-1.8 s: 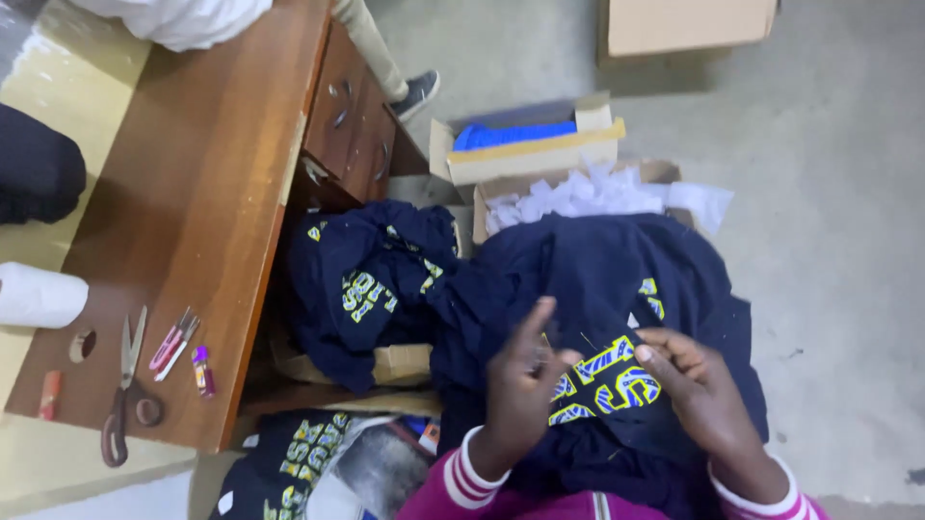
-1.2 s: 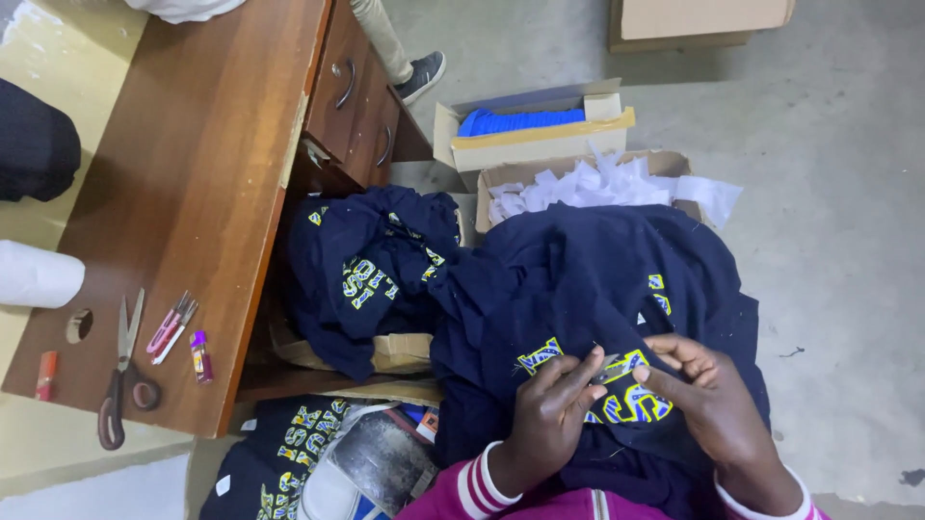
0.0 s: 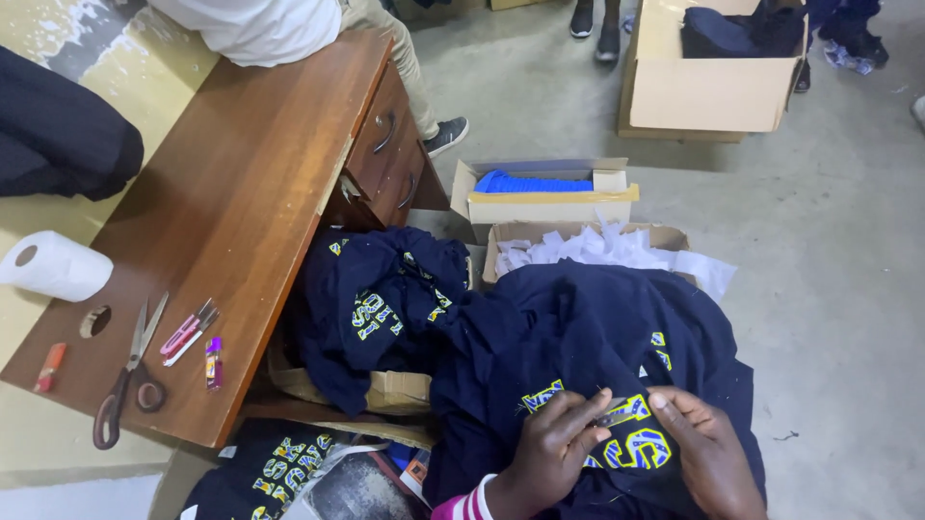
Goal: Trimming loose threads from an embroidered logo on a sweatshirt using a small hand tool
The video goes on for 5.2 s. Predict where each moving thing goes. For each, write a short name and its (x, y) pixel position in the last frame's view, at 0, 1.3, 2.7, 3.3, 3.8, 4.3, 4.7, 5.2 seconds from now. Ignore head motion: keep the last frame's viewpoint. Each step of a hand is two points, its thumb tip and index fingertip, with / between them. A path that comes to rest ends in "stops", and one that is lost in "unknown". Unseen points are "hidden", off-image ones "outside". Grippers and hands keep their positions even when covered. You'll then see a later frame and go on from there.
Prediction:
navy sweatshirt with ISK LIONS logo: (604, 397) (605, 397) (614, 378) (624, 374) (619, 378) (616, 379) (611, 384) (614, 393)
small dark metal thread snips: (607, 413) hidden hidden (644, 403) (658, 411) (658, 415) (618, 403) (561, 359)
left hand: (607, 432)/(612, 399) (558, 389)/(565, 384) (598, 386)/(617, 374) (649, 425)/(631, 366) (649, 429)/(655, 397) (645, 431)/(651, 397) (623, 411)/(626, 378) (589, 378)/(593, 343)
right hand: (655, 400)/(633, 401) (692, 354)/(651, 343) (672, 434)/(676, 391) (683, 393)/(684, 366) (690, 412)/(691, 388) (685, 412)/(691, 388) (685, 430)/(681, 399) (714, 459)/(683, 436)

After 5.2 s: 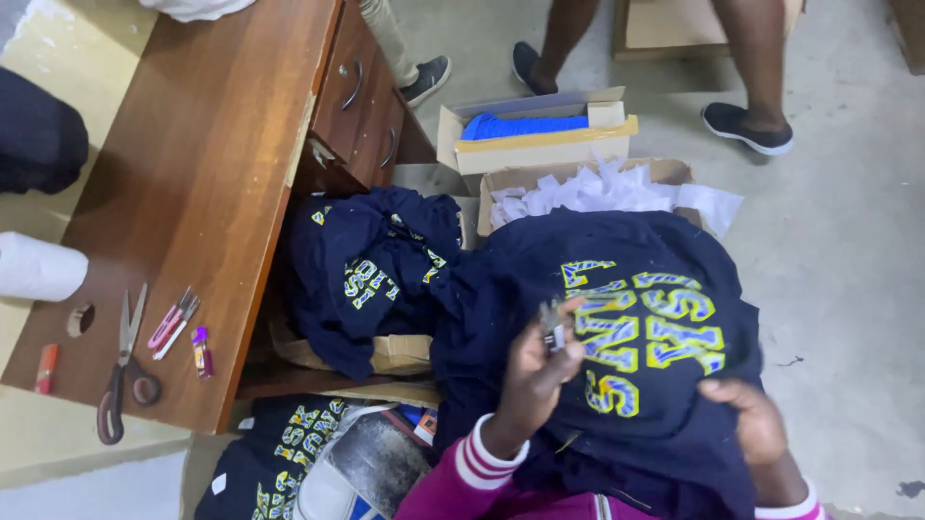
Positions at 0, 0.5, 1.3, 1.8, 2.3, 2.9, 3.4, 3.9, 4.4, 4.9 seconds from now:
small dark metal thread snips: (552, 326) (503, 337) (558, 322) (567, 360) (512, 306) (602, 453) (585, 424) (546, 378) (569, 369) (555, 373)
left hand: (581, 346)/(587, 306) (524, 325)/(523, 299) (561, 334)/(559, 298) (546, 375)/(544, 368) (508, 325)/(510, 289) (608, 433)/(635, 427) (586, 425)/(610, 410) (556, 386)/(550, 352) (567, 379)/(569, 355) (556, 383)/(551, 354)
right hand: (718, 408)/(686, 384) (695, 407)/(690, 385) (694, 457)/(681, 435) unknown

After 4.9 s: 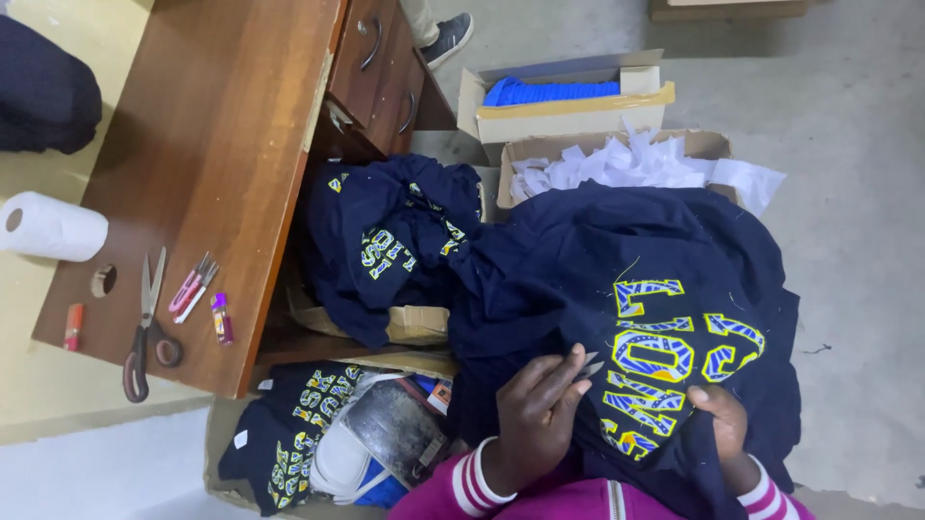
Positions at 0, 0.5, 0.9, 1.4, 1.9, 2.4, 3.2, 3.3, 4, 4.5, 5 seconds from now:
right hand: (690, 390)/(649, 351) (683, 405)/(645, 362) (682, 408)/(647, 367) (678, 410)/(659, 377) (686, 403)/(656, 366) (678, 408)/(654, 368) (675, 410)/(643, 360) (675, 409)/(643, 362) (689, 386)/(679, 363) (680, 408)/(689, 377) (685, 404)/(693, 371)

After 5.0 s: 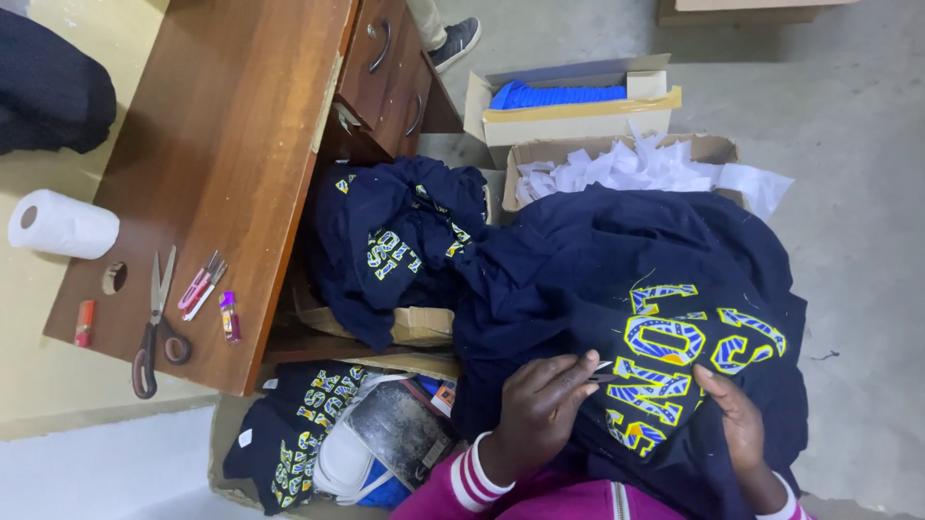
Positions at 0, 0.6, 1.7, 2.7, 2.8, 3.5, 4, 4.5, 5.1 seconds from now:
navy sweatshirt with ISK LIONS logo: (646, 342) (646, 342) (644, 346) (643, 344) (644, 343) (640, 346) (640, 347) (650, 327) (643, 313)
small dark metal thread snips: (600, 371) (595, 372) (631, 397) (628, 396) (627, 405) (600, 409) (576, 245) (619, 278) (639, 377)
left hand: (592, 382)/(596, 358) (589, 378)/(597, 358) (624, 412)/(636, 384) (619, 407)/(631, 379) (622, 413)/(634, 386) (626, 445)/(612, 400) (576, 259)/(581, 231) (631, 291)/(647, 277) (639, 452)/(658, 457)
right hand: (691, 406)/(699, 374) (687, 406)/(698, 370) (679, 399)/(676, 361) (695, 391)/(685, 355) (703, 385)/(690, 351) (698, 396)/(680, 359) (677, 471)/(642, 436) (723, 417)/(736, 405) (666, 379)/(694, 388)

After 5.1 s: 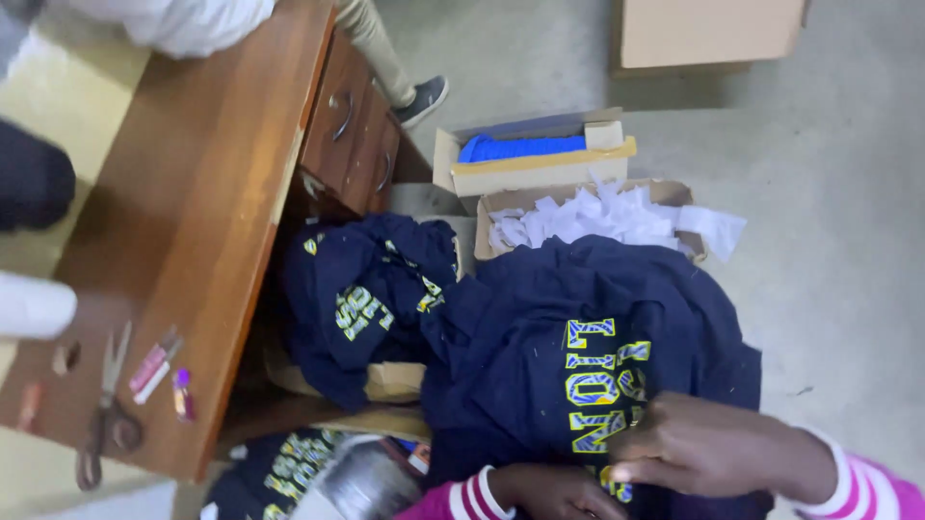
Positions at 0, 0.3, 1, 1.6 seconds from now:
navy sweatshirt with ISK LIONS logo: (596, 378) (608, 363) (609, 360) (615, 373)
small dark metal thread snips: (602, 443) (619, 495) (620, 482) (582, 279)
left hand: outside (627, 509)/(646, 519) (625, 496)/(643, 509) (591, 285)/(582, 262)
right hand: (611, 460)/(641, 466) (589, 324)/(566, 300) (630, 249)/(618, 239) (613, 279)/(618, 285)

